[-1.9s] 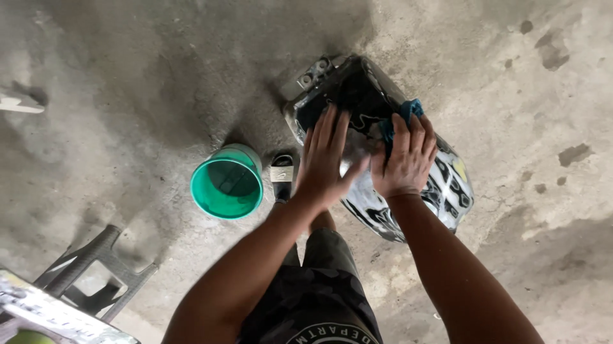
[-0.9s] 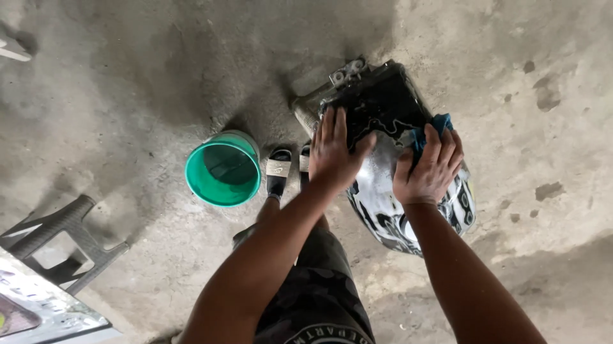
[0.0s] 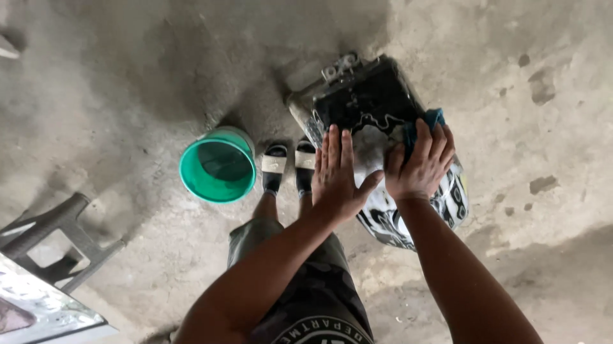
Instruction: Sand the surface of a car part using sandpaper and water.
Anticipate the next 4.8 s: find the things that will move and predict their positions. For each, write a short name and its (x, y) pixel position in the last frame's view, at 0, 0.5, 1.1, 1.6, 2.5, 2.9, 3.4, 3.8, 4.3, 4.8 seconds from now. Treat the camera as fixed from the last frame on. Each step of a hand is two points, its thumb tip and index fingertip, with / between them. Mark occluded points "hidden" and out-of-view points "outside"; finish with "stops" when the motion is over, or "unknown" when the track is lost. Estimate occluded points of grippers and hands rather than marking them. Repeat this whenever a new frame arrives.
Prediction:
left hand: (381, 174)/(342, 130) (385, 182)/(353, 134) (378, 145)/(342, 105) (380, 154)/(345, 113) (383, 180)/(344, 141) (380, 157)/(340, 121) (378, 128)/(341, 96) (380, 109)/(345, 81) (411, 110)/(381, 70) (425, 99)/(398, 58)

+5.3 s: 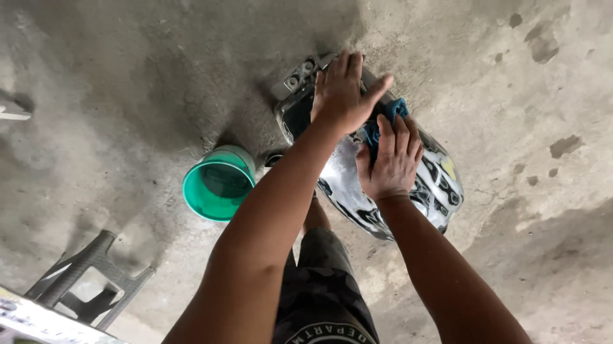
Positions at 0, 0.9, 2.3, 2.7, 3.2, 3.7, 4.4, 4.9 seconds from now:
blue cloth: (389, 115) (378, 114) (308, 154) (339, 213) (305, 282) (249, 315) (184, 293) (198, 191)
dark gray folded sandpaper: hidden hidden (255, 178) (269, 202) (290, 265) (248, 277) (213, 294) (234, 237)
left hand: (387, 81)/(356, 50) (313, 151)/(300, 125) (252, 187)/(250, 167) (262, 214)/(265, 187) (292, 270)/(294, 244) (249, 284)/(235, 268) (212, 299)/(202, 288) (236, 242)/(228, 236)
right hand: (362, 145)/(383, 114) (368, 126)/(384, 97) (326, 185)/(323, 172) (349, 223)/(354, 213) (304, 323)/(302, 309) (244, 343)/outside (180, 300)/(177, 302) (239, 217)/(234, 204)

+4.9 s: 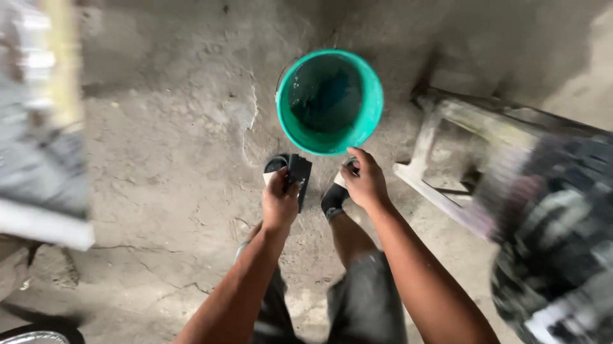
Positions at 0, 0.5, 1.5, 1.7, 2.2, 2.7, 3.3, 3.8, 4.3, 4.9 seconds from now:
blue cloth: (330, 93) (332, 102) (335, 120) (341, 174) (378, 255) hidden outside outside outside outside
dark gray folded sandpaper: (298, 178) (309, 113) (305, 114) (316, 118) (382, 187) (355, 305) (425, 306) outside (595, 243) outside
left hand: (297, 185)/(291, 169) (317, 128)/(316, 130) (307, 120)/(302, 114) (311, 130)/(308, 119) (376, 219)/(370, 191) (378, 327)/(393, 284) (421, 343)/(449, 314) outside (586, 258)/(590, 232) (612, 201)/(608, 176)
right hand: (344, 167)/(351, 148) (324, 127)/(327, 116) (334, 135)/(339, 125) (349, 185)/(350, 179) (378, 179)/(395, 151) unknown

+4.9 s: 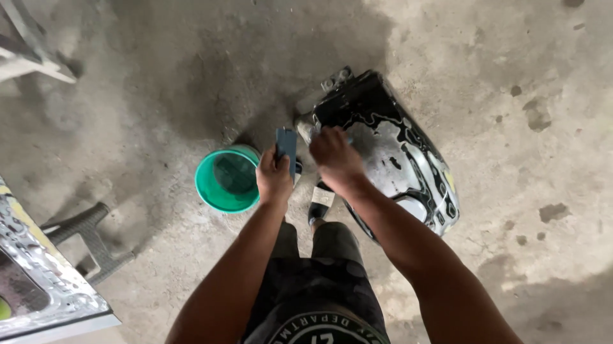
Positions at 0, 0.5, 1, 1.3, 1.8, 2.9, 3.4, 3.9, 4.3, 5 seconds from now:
blue cloth: (347, 140) hidden hidden hidden (400, 140) (402, 136) (401, 139) (404, 141) (404, 139) (409, 145)
dark gray folded sandpaper: (285, 149) (272, 155) (272, 163) (292, 155) (318, 126) hidden (381, 79) hidden hidden hidden
left hand: (286, 157)/(281, 147) (270, 162)/(266, 154) (270, 171)/(266, 161) (289, 165)/(285, 152) (313, 143)/(313, 123) (387, 120)/(373, 83) (391, 115)/(377, 82) (388, 144)/(379, 97) (390, 129)/(383, 92) (321, 178)/(322, 169)
right hand: (328, 159)/(315, 144) (323, 149)/(320, 137) (332, 168)/(331, 168) (337, 166)/(324, 153) (391, 149)/(407, 130) (393, 146)/(409, 130) (393, 148)/(409, 132) (393, 150)/(410, 134) (393, 148)/(410, 132) (410, 153)/(419, 135)

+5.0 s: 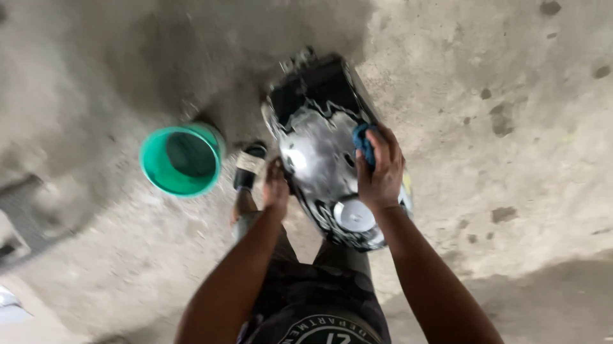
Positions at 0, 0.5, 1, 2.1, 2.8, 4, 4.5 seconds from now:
black and silver motorcycle fuel tank: (333, 153) (343, 153) (339, 169) (329, 143) (324, 156) (315, 153) (315, 153)
blue cloth: (363, 141) (403, 130) hidden (368, 93) (304, 85) (260, 81) (252, 92)
dark gray folded sandpaper: hidden hidden hidden (292, 158) (292, 173) (288, 202) (281, 193)
left hand: (277, 167)/(280, 157) (290, 167)/(295, 164) (278, 182)/(283, 173) (314, 155)/(277, 145) (297, 177)/(278, 159) (296, 202)/(286, 192) (284, 197)/(281, 190)
right hand: (363, 150)/(374, 131) (404, 134)/(404, 131) (400, 131)/(385, 130) (365, 95)/(361, 95) (304, 105)/(303, 70) (269, 93)/(268, 79) (261, 108)/(252, 96)

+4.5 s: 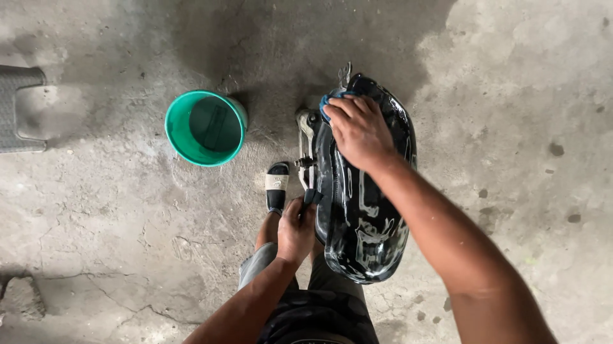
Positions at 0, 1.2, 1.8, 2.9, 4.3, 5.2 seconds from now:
blue cloth: (332, 102) hidden (404, 192) (387, 214) (422, 286) (443, 341)
dark gray folded sandpaper: (310, 201) (295, 198) (343, 188) (367, 196) (403, 241) (432, 300)
left hand: (312, 206)/(310, 199) (298, 202)/(299, 197) (371, 216)/(375, 187) (355, 208)/(362, 184) (396, 250)/(389, 231) (410, 300)/(414, 285)
right hand: (332, 119)/(330, 106) (342, 234)/(331, 222) (393, 203)/(407, 185) (383, 215)/(396, 202) (425, 269)/(424, 270) (434, 333)/(431, 325)

